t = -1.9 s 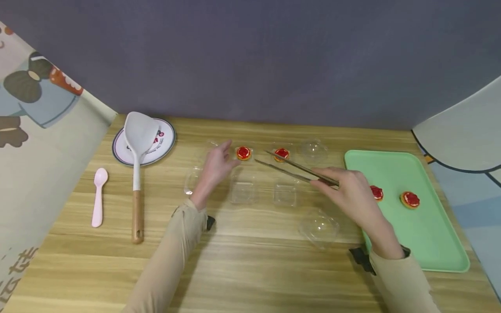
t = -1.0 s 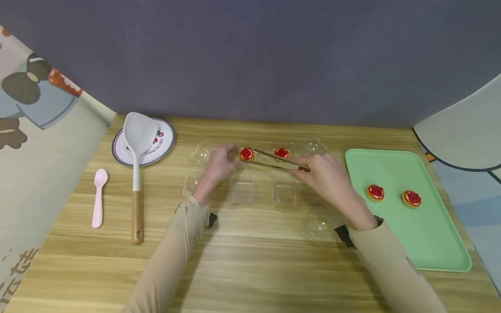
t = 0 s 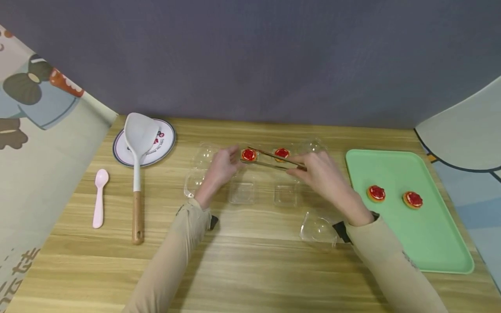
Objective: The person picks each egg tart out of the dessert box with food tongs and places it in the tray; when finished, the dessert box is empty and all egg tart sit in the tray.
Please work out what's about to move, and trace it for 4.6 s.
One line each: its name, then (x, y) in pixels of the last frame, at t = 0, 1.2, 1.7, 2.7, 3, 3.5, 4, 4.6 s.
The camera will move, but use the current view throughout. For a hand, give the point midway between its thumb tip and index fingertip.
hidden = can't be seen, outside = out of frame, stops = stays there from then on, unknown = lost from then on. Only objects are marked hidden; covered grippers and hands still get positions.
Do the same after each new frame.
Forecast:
metal food tongs: (277, 162) (275, 162) (279, 162) (298, 173) (308, 178) (326, 191) (356, 205) (392, 229)
egg tart with red topping: (248, 155) (247, 156) (248, 155) (262, 158) (269, 162) (284, 171) (311, 177) (342, 190)
right hand: (289, 167) (289, 167) (293, 167) (314, 181) (325, 188) (343, 203) (372, 220) (409, 242)

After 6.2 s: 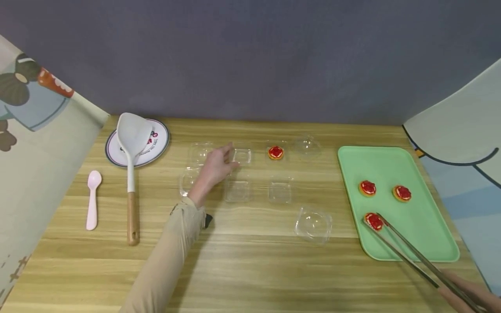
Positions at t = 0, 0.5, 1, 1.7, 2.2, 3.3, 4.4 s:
metal food tongs: (423, 264) (420, 259) (417, 253) (362, 207) (329, 176) (309, 164) (309, 163)
left hand: (236, 153) (237, 153) (236, 152) (257, 146) (269, 150) (278, 155) (275, 156)

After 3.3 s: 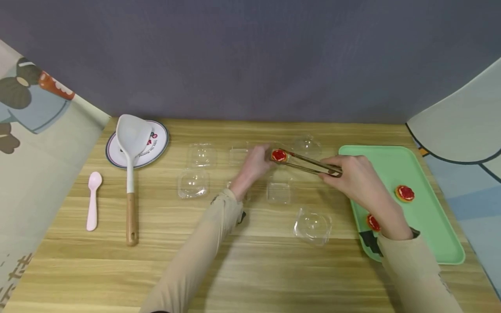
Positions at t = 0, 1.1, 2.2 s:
metal food tongs: (308, 164) (307, 163) (322, 170)
right hand: (324, 170) (322, 170) (339, 181)

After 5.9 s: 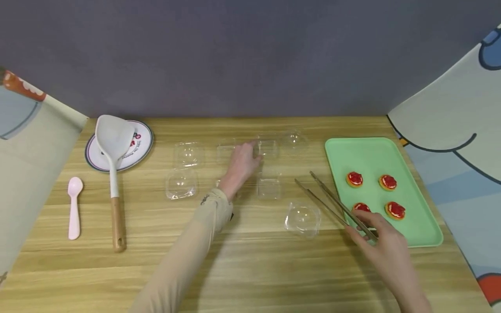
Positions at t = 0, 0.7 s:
metal food tongs: (338, 209) (317, 206)
right hand: (353, 223) (331, 226)

